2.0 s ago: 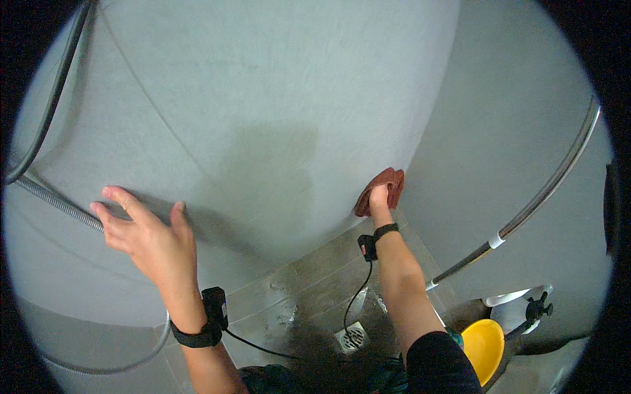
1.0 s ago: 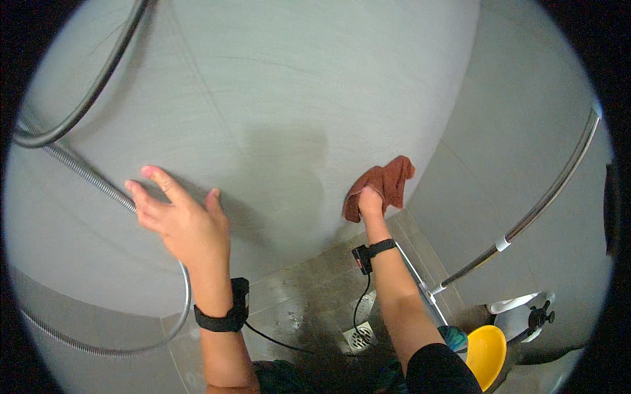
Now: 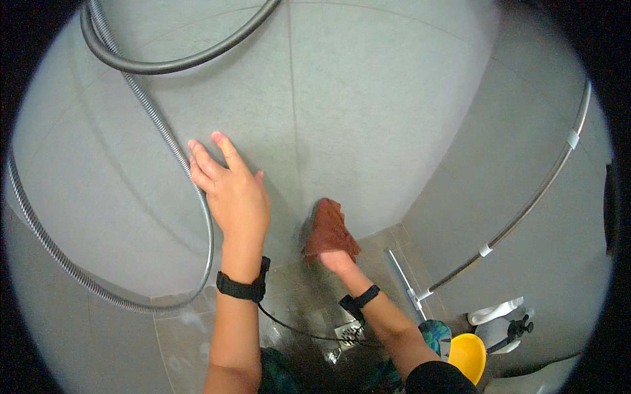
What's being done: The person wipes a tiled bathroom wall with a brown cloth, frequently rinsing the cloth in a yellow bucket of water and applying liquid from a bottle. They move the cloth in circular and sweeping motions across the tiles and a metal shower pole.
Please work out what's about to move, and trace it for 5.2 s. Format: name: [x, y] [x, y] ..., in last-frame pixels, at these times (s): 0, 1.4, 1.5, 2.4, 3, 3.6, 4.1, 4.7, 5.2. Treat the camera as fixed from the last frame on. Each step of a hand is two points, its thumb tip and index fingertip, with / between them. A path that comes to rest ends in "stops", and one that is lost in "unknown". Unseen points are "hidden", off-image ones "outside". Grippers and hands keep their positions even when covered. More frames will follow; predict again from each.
brown cloth: [329, 231] [396, 280] [393, 283] [330, 300] [241, 10] [209, 199] [168, 155] [281, 100] [202, 207]
silver ribbed shower hose: [204, 204] [204, 204] [204, 204] [204, 204] [204, 204] [204, 204] [156, 236] [137, 255] [133, 260]
left hand: [254, 188]/[217, 148] [329, 294]/[334, 278] [335, 297]/[341, 278] [335, 293]/[348, 285] [185, 240]/[210, 246] [154, 237]/[161, 235] [156, 240]/[172, 246] [141, 258]/[151, 255] [140, 263]/[145, 262]
right hand: [314, 235]/[317, 221] [424, 295]/[416, 273] [419, 295]/[415, 275] [357, 301]/[342, 273] [244, 35]/outside [223, 221]/[196, 214] [172, 179]/[159, 159] [256, 117]/[282, 97] [222, 208]/[207, 195]

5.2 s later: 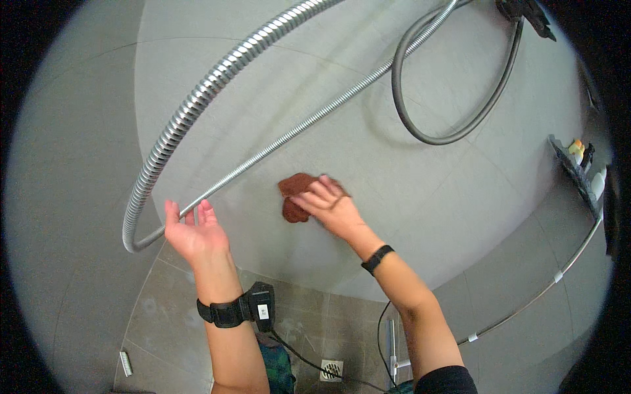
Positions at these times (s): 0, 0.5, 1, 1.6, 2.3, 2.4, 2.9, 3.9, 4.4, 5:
brown cloth: [304, 194] [370, 80] [288, 256] [375, 209] [359, 193] [369, 142] [440, 215] [449, 82] [502, 188] [389, 283]
silver ribbed shower hose: [192, 206] [193, 207] [200, 212] [226, 224] [249, 210] [201, 222] stops
left hand: [174, 213]/[174, 214] [183, 217]/[185, 217] [195, 223]/[197, 225] [217, 229]/[220, 231] [259, 228]/[247, 225] [274, 232]/[262, 227] [286, 236]/[282, 233] [283, 228]/[266, 225] [299, 225]/[261, 229] [318, 232]/[272, 233]
right hand: [328, 211]/[326, 186] [343, 112]/[350, 79] [300, 272]/[286, 265] [361, 226]/[379, 215] [349, 210]/[364, 193] [359, 165]/[362, 139] [429, 214]/[451, 209] [438, 111]/[444, 76] [489, 188]/[500, 183] [387, 282]/[393, 283]

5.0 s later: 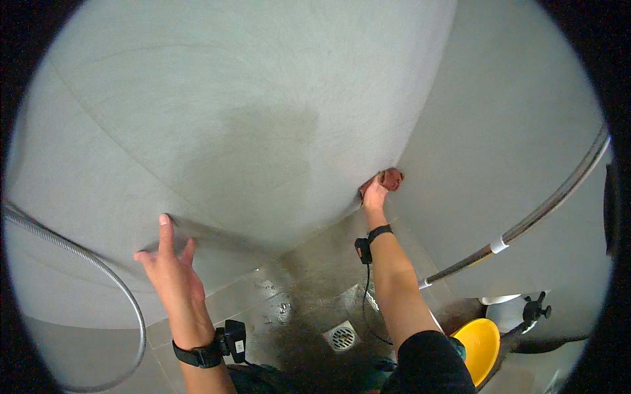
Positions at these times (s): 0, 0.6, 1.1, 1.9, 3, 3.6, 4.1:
brown cloth: [384, 182] [265, 255] [330, 193] [183, 184] [25, 289] [90, 309] hidden
silver ribbed shower hose: [123, 288] [123, 288] [123, 288] [123, 288] [80, 298] [92, 292] [94, 293]
left hand: [168, 227]/[150, 259] [163, 227]/[158, 244] [122, 249]/[124, 273] [64, 313]/[90, 301] [57, 349]/[62, 341] [68, 336]/[72, 331] [74, 340]/[76, 335]
right hand: [379, 183]/[389, 178] [278, 249]/[268, 251] [322, 200]/[324, 198] [155, 215]/[188, 195] unknown

